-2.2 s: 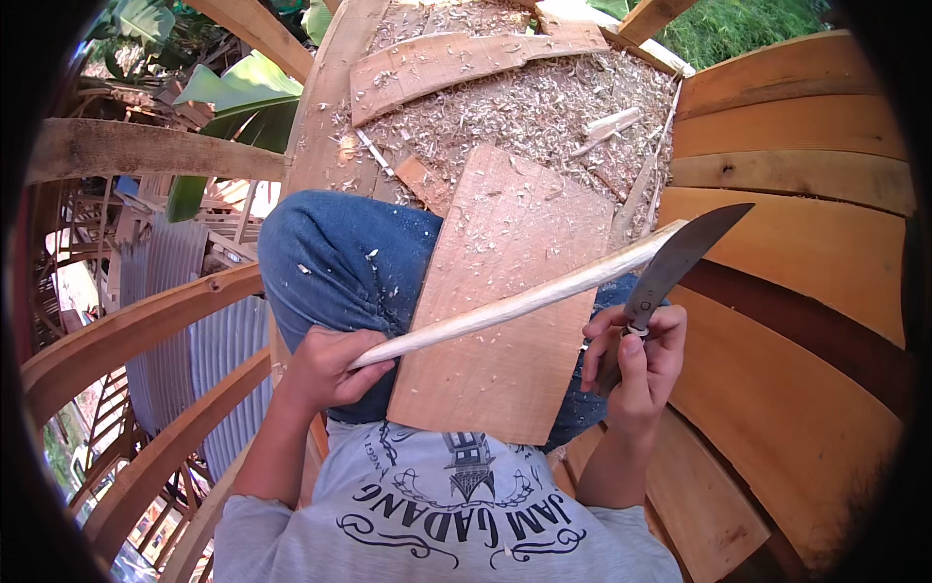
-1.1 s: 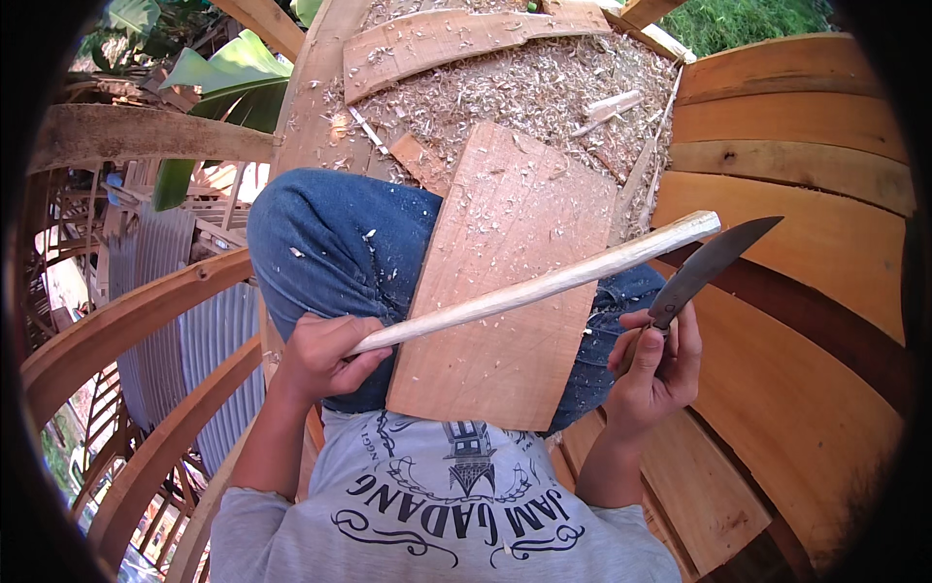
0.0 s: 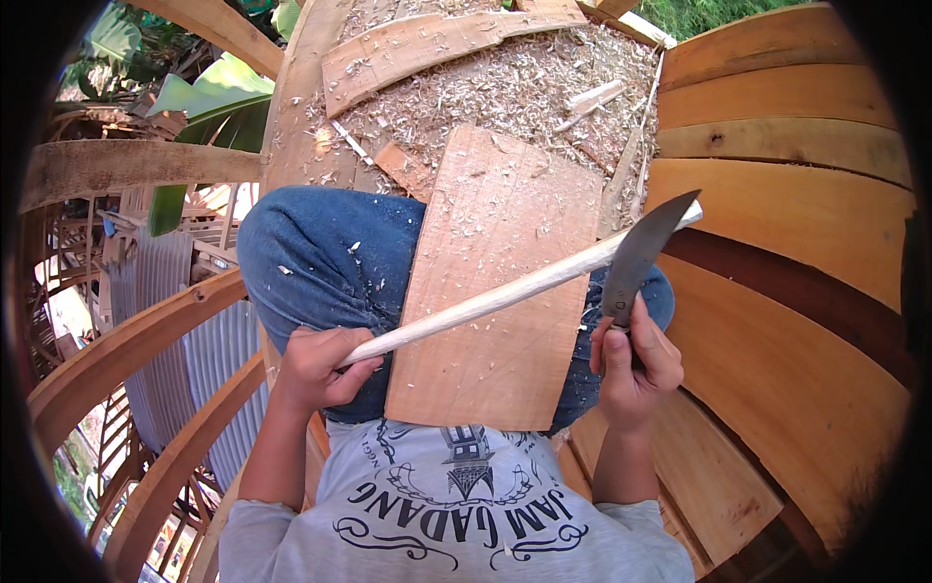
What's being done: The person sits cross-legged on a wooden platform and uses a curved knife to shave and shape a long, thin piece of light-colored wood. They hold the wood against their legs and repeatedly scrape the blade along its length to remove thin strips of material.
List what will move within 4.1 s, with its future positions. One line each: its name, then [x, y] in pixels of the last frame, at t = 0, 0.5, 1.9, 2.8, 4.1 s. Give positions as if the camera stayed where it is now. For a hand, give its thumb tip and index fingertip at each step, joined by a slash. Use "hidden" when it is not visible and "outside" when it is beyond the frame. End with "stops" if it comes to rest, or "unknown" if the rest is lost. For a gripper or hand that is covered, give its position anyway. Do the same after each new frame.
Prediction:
curved knife: [629, 268] [587, 265] [590, 259] [615, 261] [533, 274]
thin pale shaved stick: [521, 287] [515, 280] [517, 276] [518, 277] [508, 268]
right hand: [606, 327]/[625, 285] [572, 338]/[584, 293] [585, 331]/[597, 286] [589, 328]/[603, 284] [553, 339]/[560, 296]

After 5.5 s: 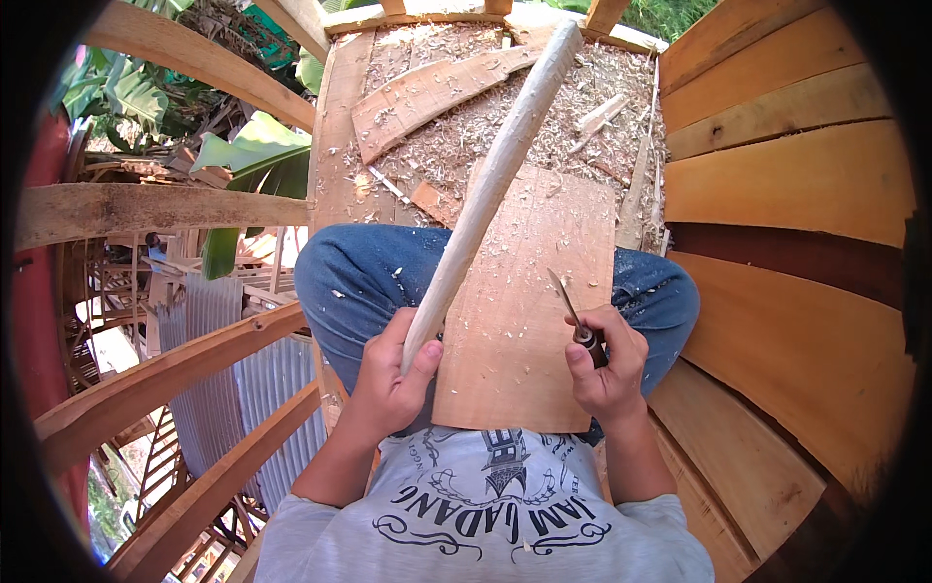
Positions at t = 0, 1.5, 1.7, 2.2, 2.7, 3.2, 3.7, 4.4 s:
curved knife: [571, 310] [550, 337] [623, 263] [544, 350] [664, 215] [524, 350] [516, 381] [513, 378]
thin pale shaved stick: [485, 197] [606, 225] [613, 237] [613, 221] [607, 247] [588, 218] [608, 242] [603, 256]
left hand: [437, 342]/[441, 328] [522, 401]/[521, 353] [522, 412]/[524, 370] [515, 410]/[515, 362] [506, 424]/[516, 388] [501, 408]/[510, 374] [503, 413]/[510, 373] [503, 427]/[513, 389]
right hand: [561, 339]/[576, 326] [560, 349]/[619, 342] [639, 283]/[662, 302] [554, 359]/[617, 347] [675, 242]/[673, 273] [541, 351]/[593, 345] [543, 377]/[600, 371] [568, 351]/[593, 355]

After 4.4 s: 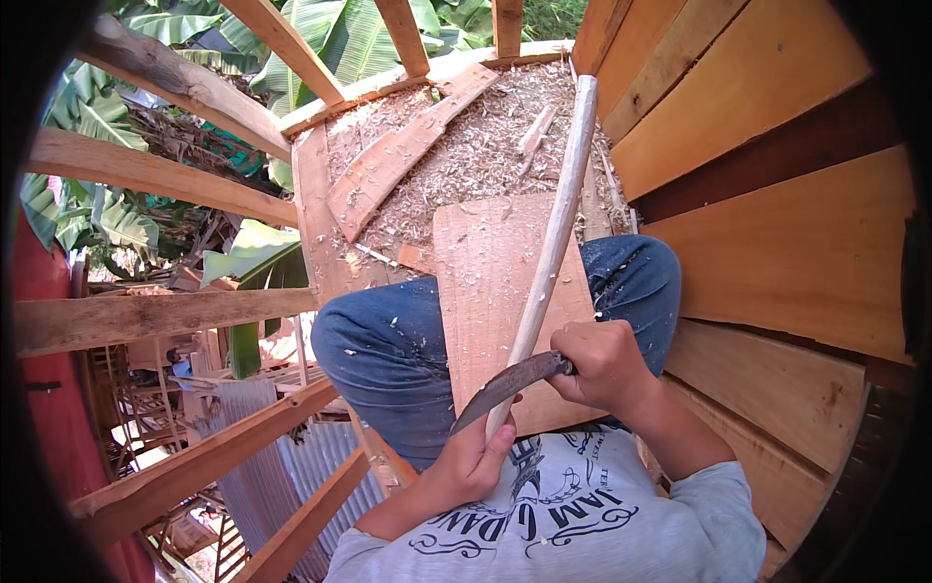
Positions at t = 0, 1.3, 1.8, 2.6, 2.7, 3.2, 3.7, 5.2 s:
curved knife: [513, 380] [543, 328] [532, 371] [557, 296] [513, 389] [544, 305] [592, 217] [540, 343]
thin pale shaved stick: [553, 251] [557, 258] [570, 260] [564, 259] [566, 262] [550, 255] [550, 262] hidden
right hand: [554, 342]/[578, 339] [551, 345]/[584, 329] [556, 354]/[583, 338] [552, 335]/[575, 329] [552, 333]/[574, 331] [546, 327]/[564, 323] [580, 283]/[592, 298] [555, 358]/[577, 344]

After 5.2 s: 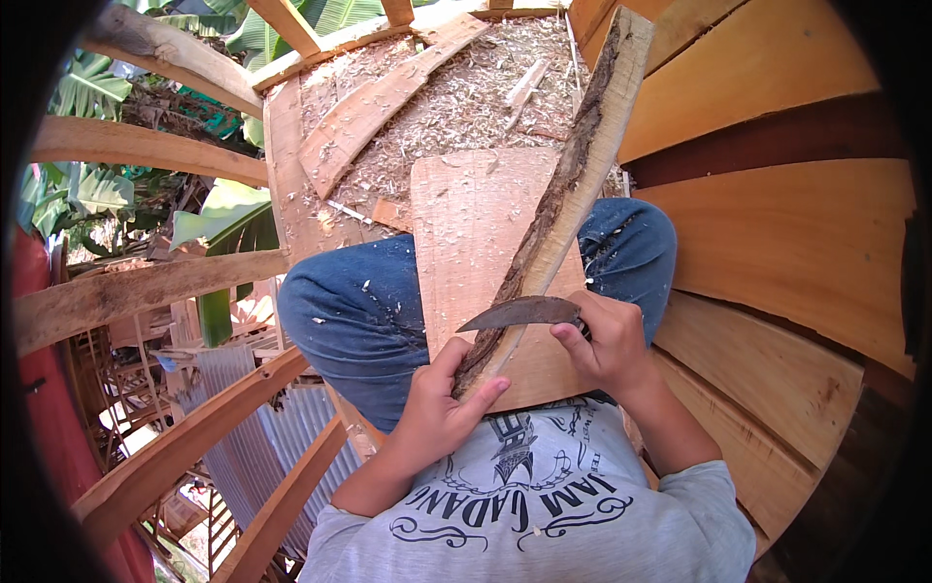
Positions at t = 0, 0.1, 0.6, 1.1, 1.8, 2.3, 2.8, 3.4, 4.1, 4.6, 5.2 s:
curved knife: [527, 310] [534, 303] [571, 261] [551, 242] [578, 200] [540, 236] [548, 237] [548, 239] [540, 223] [539, 229] [538, 239]
wood strip with bark edge: [562, 207] [560, 206] [543, 203] [515, 204] [516, 212] [522, 202] [538, 210] [533, 211] [520, 221] [524, 217] [524, 208]
left hand: [504, 380]/[485, 364] [502, 378]/[480, 363] [512, 391]/[485, 376] [503, 389]/[477, 371] [497, 385]/[474, 364] [499, 381]/[478, 359] [505, 385]/[484, 363] [499, 386]/[478, 364] [492, 387]/[476, 361] stops
right hand: [544, 329]/[567, 314] [550, 318]/[583, 308] [564, 280]/[629, 276] [547, 260]/[615, 256] [567, 245]/[603, 255] [545, 276]/[590, 272] [551, 279]/[593, 275] [544, 279]/[574, 278] [544, 265]/[568, 267] [544, 268]/[572, 268] [537, 288]/[564, 288]

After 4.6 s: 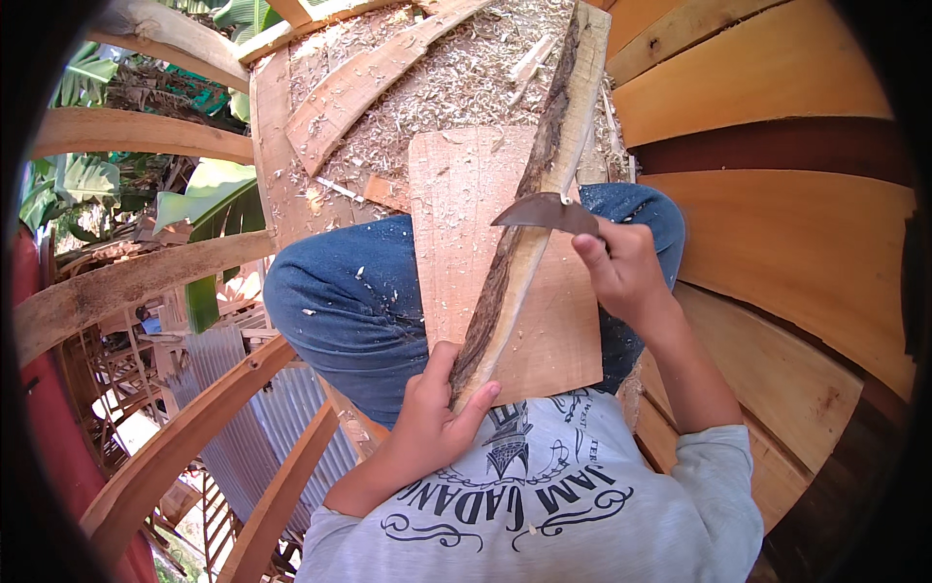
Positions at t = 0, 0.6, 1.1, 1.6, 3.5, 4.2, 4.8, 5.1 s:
curved knife: [553, 214] [552, 225] [620, 135] [496, 325] [526, 271] [665, 139] [500, 303] [498, 325]
wood strip with bark edge: [539, 201] [537, 190] [519, 206] [520, 200] [484, 182] [438, 187] [515, 161] [509, 168]
left hand: [496, 386]/[481, 360] [493, 382]/[478, 353] [491, 389]/[477, 364] [501, 371]/[480, 350] [479, 369]/[458, 348] [456, 365]/[440, 347] [498, 363]/[480, 330] [511, 380]/[494, 345]
right hand: [559, 257]/[585, 258] [551, 279]/[576, 278] [615, 189]/[616, 227] [528, 331]/[568, 321] [538, 292]/[592, 284] [667, 156]/[673, 197] [512, 317]/[560, 294] [518, 325]/[575, 296]

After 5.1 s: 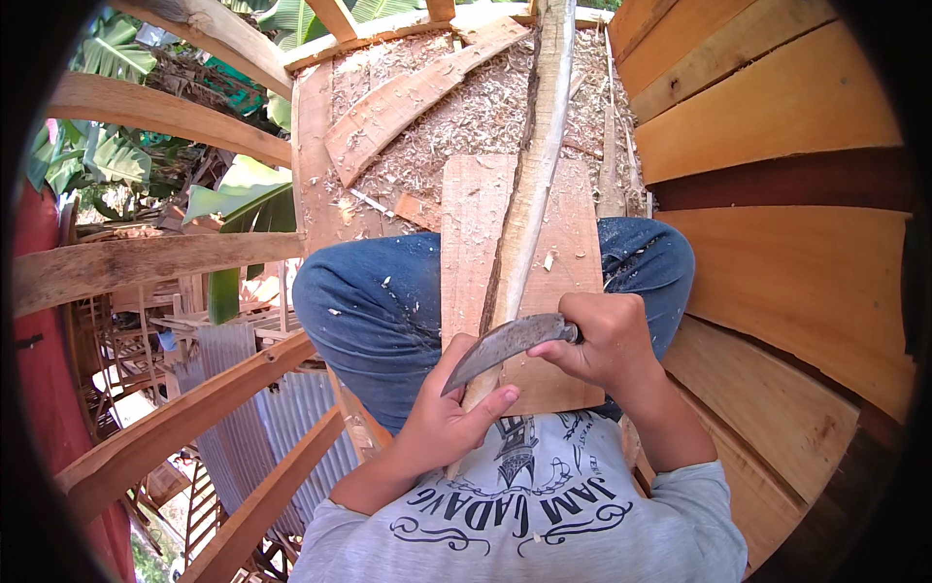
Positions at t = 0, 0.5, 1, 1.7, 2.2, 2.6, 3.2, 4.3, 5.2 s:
curved knife: [510, 341] [573, 271] [576, 232] [509, 344] [512, 351] [560, 241] [560, 240] [630, 171] [670, 210]
wood strip with bark edge: [530, 197] [565, 205] [559, 211] [557, 209] [565, 218] [533, 213] [549, 214] [557, 227] [627, 247]
left hand: [517, 393]/[505, 361] [526, 396]/[506, 360] [528, 398]/[506, 365] [499, 411]/[481, 388] [500, 418]/[478, 397] [490, 401]/[467, 380] [498, 401]/[477, 384] [495, 419]/[475, 401] [545, 477]/[546, 348]
right hand: [528, 342]/[583, 320] [558, 302]/[597, 294] [574, 263]/[591, 271] [547, 324]/[563, 303] [544, 361]/[562, 332] [543, 355]/[561, 333] [568, 281]/[575, 280] [621, 209]/[615, 234] [626, 244]/[625, 252]

